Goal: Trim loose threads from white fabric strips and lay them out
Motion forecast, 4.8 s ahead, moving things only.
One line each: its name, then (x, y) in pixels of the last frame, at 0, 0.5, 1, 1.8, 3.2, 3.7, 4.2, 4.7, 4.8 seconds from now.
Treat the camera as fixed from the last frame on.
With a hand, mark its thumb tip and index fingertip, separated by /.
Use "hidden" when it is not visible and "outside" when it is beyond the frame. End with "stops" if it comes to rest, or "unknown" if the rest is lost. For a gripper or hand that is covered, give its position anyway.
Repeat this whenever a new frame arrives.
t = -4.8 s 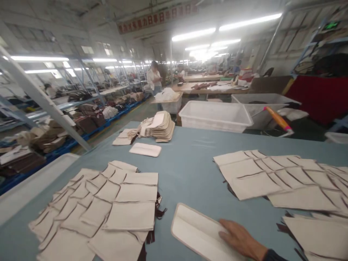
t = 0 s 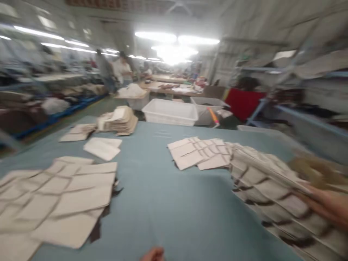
large bundle of brown-trimmed beige panels: hidden hidden (108, 191) (99, 204) hidden hidden (125, 194) stops
small bundle of brown-trimmed beige panels: hidden hidden hidden hidden (286, 183) (266, 190) (238, 200) (197, 215) (181, 218)

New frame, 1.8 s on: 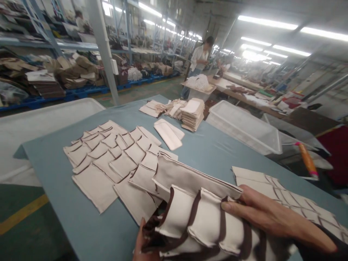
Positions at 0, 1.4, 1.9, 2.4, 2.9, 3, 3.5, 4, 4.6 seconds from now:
large bundle of brown-trimmed beige panels: (201, 217) hidden hidden (193, 198) stops
small bundle of brown-trimmed beige panels: hidden outside outside outside outside outside (232, 225) (233, 231) (233, 231)

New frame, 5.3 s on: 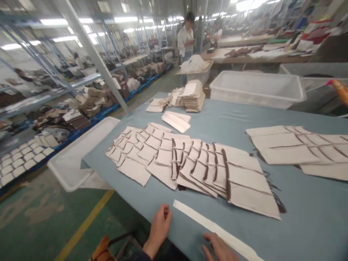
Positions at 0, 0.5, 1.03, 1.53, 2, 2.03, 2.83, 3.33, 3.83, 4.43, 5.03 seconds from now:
stack of white fabric strips: (217, 231) (217, 231) (217, 231) (217, 231) (217, 231) (217, 231) (217, 231) (217, 231) (217, 231) (212, 225) (206, 235)
left hand: (170, 211)/(170, 209) (173, 204)/(172, 203) (174, 200)/(174, 199) (160, 194)/(161, 197) unknown
right hand: (205, 245)/(202, 238) (191, 245)/(188, 244) (190, 229)/(190, 233) (188, 220)/(188, 231) (189, 220)/(189, 229) (189, 220)/(189, 229) (192, 223)/(193, 228) (192, 222)/(192, 228) (192, 222)/(192, 229) (193, 223)/(192, 227) (208, 246)/(211, 245)

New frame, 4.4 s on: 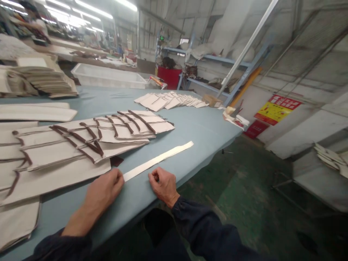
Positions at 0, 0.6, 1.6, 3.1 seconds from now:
stack of white fabric strips: (160, 159) (161, 163) (167, 167) (167, 167)
left hand: (122, 175)/(121, 178) (133, 183)/(138, 183) (121, 195)/(134, 188) (122, 196)/(132, 193)
right hand: (150, 174)/(152, 177) (168, 172)/(168, 169) (135, 212)/(140, 190) (135, 212)/(140, 203)

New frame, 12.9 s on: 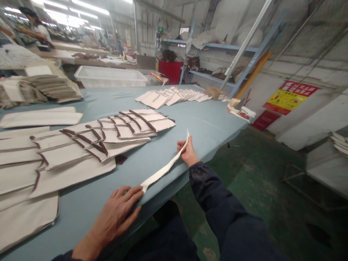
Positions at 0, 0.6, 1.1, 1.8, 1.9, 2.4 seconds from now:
white fabric strip: (170, 165) (168, 158) (167, 158) (156, 167) stops
left hand: (137, 206)/(144, 194) (138, 206)/(146, 192) (139, 207)/(147, 193) (125, 192)/(131, 185) stops
right hand: (191, 134)/(186, 143) (194, 127)/(184, 129) (192, 132)/(194, 132) (139, 208)/(141, 193) (136, 210)/(139, 197) (142, 194)/(145, 198)

